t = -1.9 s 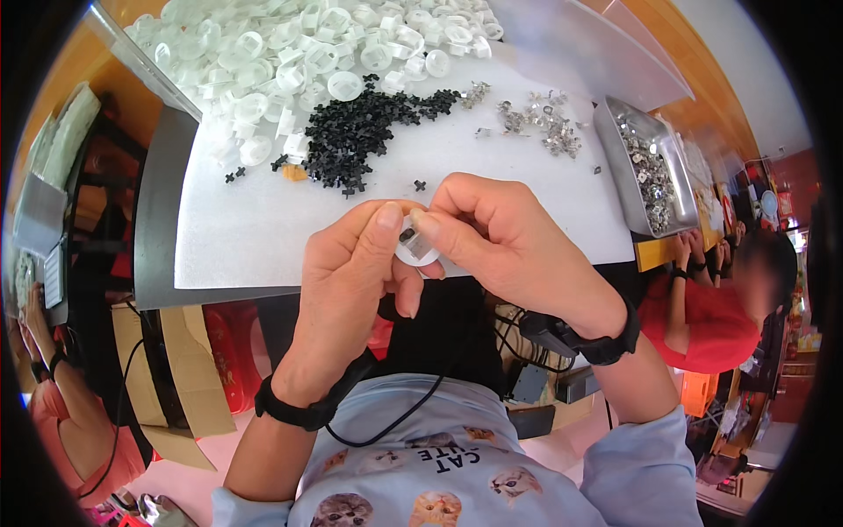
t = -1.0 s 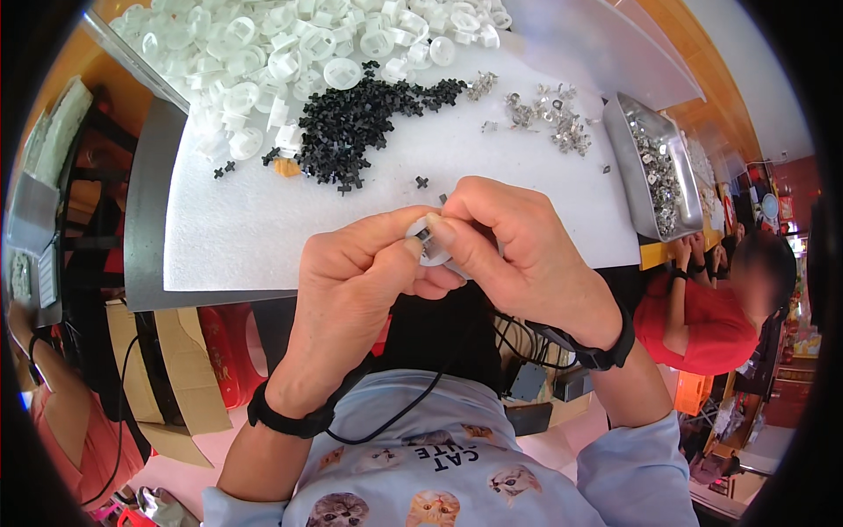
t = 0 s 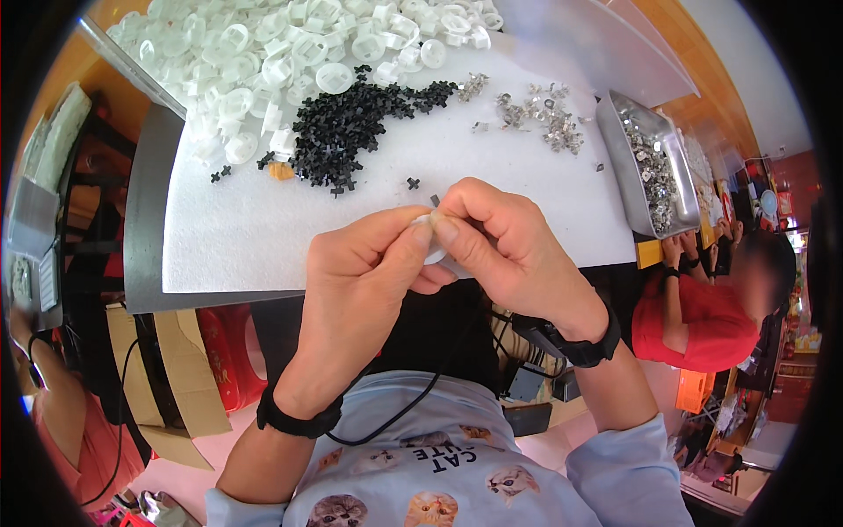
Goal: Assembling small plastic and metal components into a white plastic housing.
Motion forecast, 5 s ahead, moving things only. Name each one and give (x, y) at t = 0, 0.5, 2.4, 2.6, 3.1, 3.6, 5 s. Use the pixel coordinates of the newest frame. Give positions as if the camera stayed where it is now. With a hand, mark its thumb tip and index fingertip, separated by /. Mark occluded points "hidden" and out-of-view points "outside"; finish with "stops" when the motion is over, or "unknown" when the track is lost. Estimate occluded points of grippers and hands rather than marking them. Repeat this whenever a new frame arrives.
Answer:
round white plastic housing: (432, 53) (432, 53) (429, 46) (429, 52) (414, 212) (426, 233) (408, 220)
left hand: (422, 227)/(441, 215) (413, 238)/(439, 218) (431, 238)/(444, 223) (427, 237)/(443, 221) (382, 208)/(425, 191) (395, 227)/(421, 214) (378, 210)/(418, 206)
right hand: (440, 227)/(455, 242) (442, 231)/(457, 245) (446, 55)/(449, 52) (452, 58)/(468, 60) (435, 204)/(451, 218) (510, 175)/(511, 187) (438, 236)/(450, 225)

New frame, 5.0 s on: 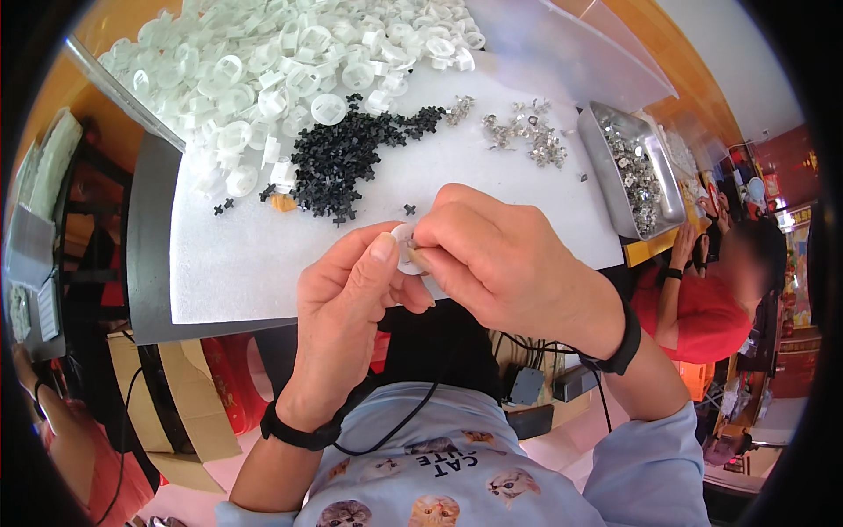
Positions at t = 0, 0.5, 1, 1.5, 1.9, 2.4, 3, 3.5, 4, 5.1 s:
round white plastic housing: (408, 249) (407, 254) (408, 256) (408, 258) (407, 257) (417, 253) (404, 257) (401, 258) (429, 264) (421, 274)
left hand: (379, 239)/(414, 231) (377, 237)/(412, 237) (387, 244)/(411, 231) (391, 246)/(415, 234) (390, 249)/(413, 235) (408, 259)/(421, 240) (383, 250)/(409, 233) (387, 250)/(411, 236) (410, 256)/(438, 246) (404, 268)/(427, 258)
right hand: (435, 259)/(446, 249) (445, 286)/(439, 272) (424, 264)/(430, 265) (423, 269)/(428, 270) (420, 268)/(425, 270) (426, 270)/(429, 273) (419, 269)/(420, 273) (416, 267)/(419, 272) (438, 140)/(418, 124) (434, 169)/(433, 169)

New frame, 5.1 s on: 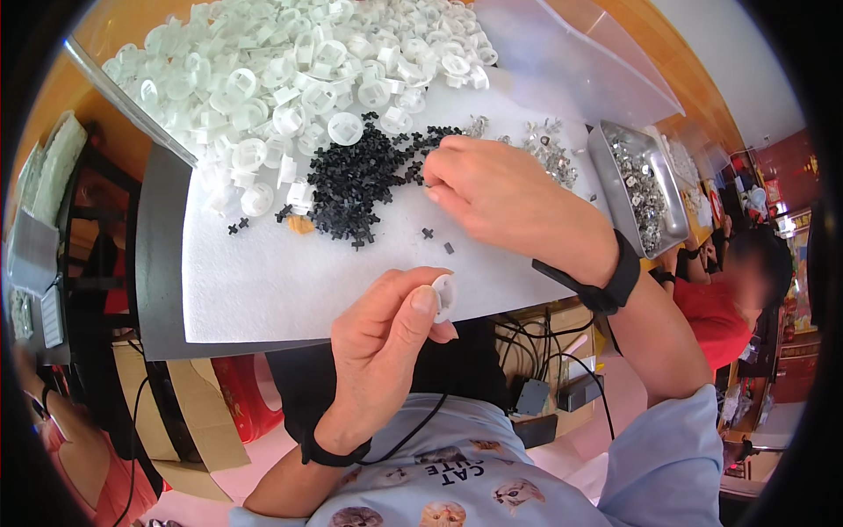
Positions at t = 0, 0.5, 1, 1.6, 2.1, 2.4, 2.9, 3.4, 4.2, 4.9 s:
round white plastic housing: (443, 298) (428, 287) (419, 285) (408, 291) (417, 292) (418, 298) (427, 296) (439, 290) (449, 292) (456, 293)
black cross-shaped plastic piece: hidden (439, 193) (419, 270) hidden hidden hidden (418, 290) (431, 286) (441, 289) (449, 289)
left hand: (427, 293)/(447, 281) (394, 270)/(433, 272) (374, 245)/(423, 279) (367, 235)/(412, 290) (375, 238)/(421, 288) (374, 241)/(425, 290) (388, 253)/(437, 273) (414, 289)/(445, 264) (438, 290)/(460, 271) (444, 294)/(466, 276)
right hand: (453, 190)/(451, 190) (440, 187)/(447, 198) (424, 262)/(427, 266) (407, 280)/(412, 272) (418, 285)/(421, 270) (413, 286)/(420, 266) (441, 279)/(461, 283) (447, 281)/(472, 291) (458, 284)/(479, 292) (463, 286)/(482, 295)

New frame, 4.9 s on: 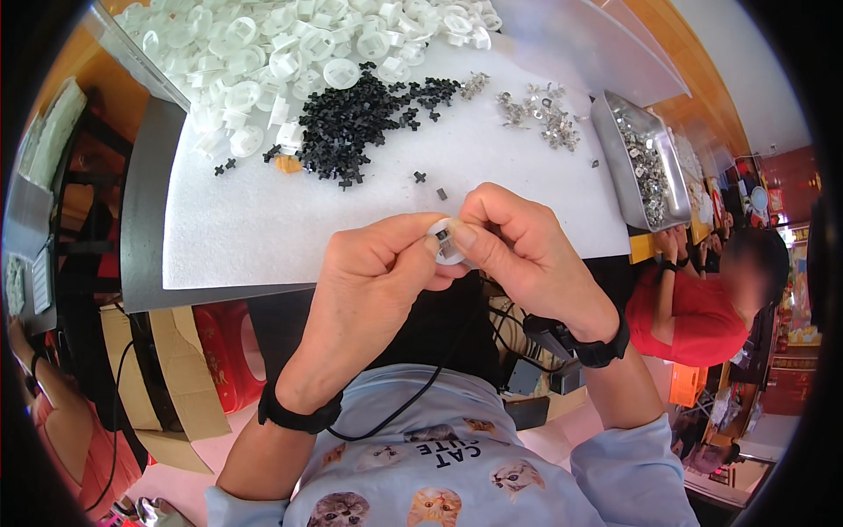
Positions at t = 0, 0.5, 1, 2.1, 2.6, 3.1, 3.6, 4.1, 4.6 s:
round white plastic housing: (448, 241) (450, 241) (447, 244) (483, 210) hidden hidden hidden hidden hidden
round white plastic housing: (393, 70) (393, 70) (393, 70) (393, 70) (393, 70) (393, 69) (417, 213) (420, 216) (422, 219)
left hand: (435, 240)/(459, 225) (439, 237)/(459, 224) (436, 239)/(457, 226) (426, 214)/(442, 202) (442, 233)/(453, 217) (446, 238)/(454, 221) (415, 225)/(411, 165) (413, 215)/(428, 197) (388, 200)/(425, 198)
right hand: (456, 232)/(476, 246) (458, 233)/(475, 248) (462, 232)/(469, 249) (508, 191)/(512, 212) outside (401, 71)/(418, 67) (417, 193)/(436, 218) (446, 211)/(454, 218) (443, 220)/(450, 240)

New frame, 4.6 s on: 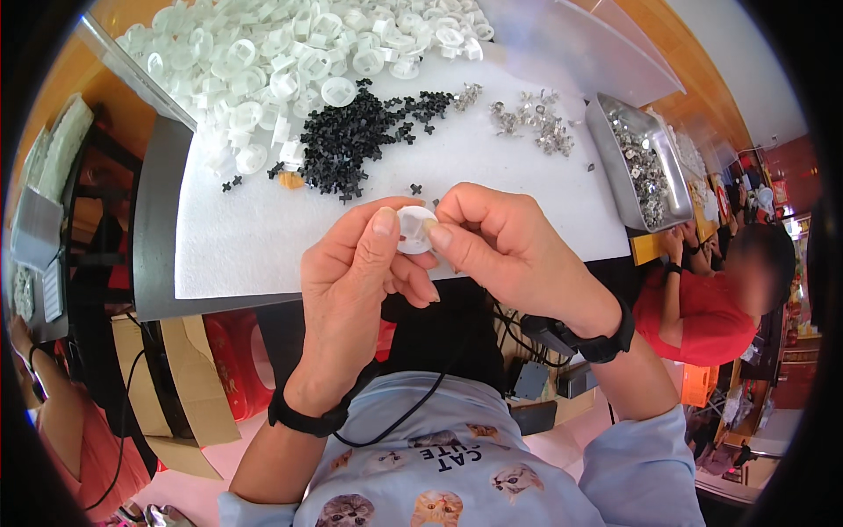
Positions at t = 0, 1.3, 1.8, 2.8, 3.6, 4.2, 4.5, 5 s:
round white plastic housing: (415, 229) (415, 216) (385, 209) (402, 219) (403, 216) (392, 218) stops
small metal clip: hidden hidden hidden hidden (493, 142) (394, 231) (393, 226) (388, 219)
left hand: (383, 213)/(419, 209) (403, 221)/(415, 197) (358, 202)/(393, 197) (363, 208)/(400, 204) (365, 202)/(403, 203) (357, 197)/(404, 197) stops
right hand: (435, 229)/(443, 249) (523, 101)/(520, 101) (516, 113)/(518, 110) (524, 105)/(520, 108) (505, 134)/(509, 136) (422, 230)/(421, 227) (426, 226)/(427, 227) (445, 255)/(411, 231)

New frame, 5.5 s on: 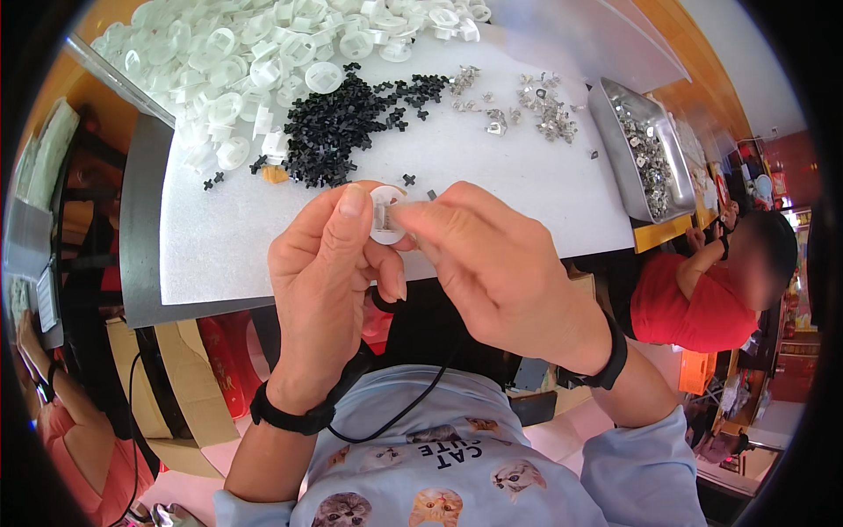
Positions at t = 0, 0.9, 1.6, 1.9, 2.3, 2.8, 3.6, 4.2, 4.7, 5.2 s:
round white plastic housing: (387, 213) (385, 218) (393, 227) (396, 229) (398, 232) (395, 231) (391, 230) (391, 231) (390, 228) hidden
black cross-shaped plastic piece: hidden hidden hidden (423, 115) (423, 115) (418, 120) (418, 124) (431, 141) (431, 141) (424, 141)
left hand: (347, 192)/(391, 192) (356, 206)/(389, 189) (368, 217)/(396, 202) (367, 216)/(402, 206) (369, 218)/(406, 212) (362, 218)/(405, 210) (353, 214)/(398, 209) stops
right hand: (435, 246)/(410, 216) (399, 228)/(398, 231) (413, 226)/(414, 235) (466, 120)/(454, 114) (450, 119)/(439, 115) (441, 117)/(440, 119) (434, 122)/(434, 122) (459, 126)/(456, 123) (438, 128)/(466, 130) (438, 143)/(433, 140)

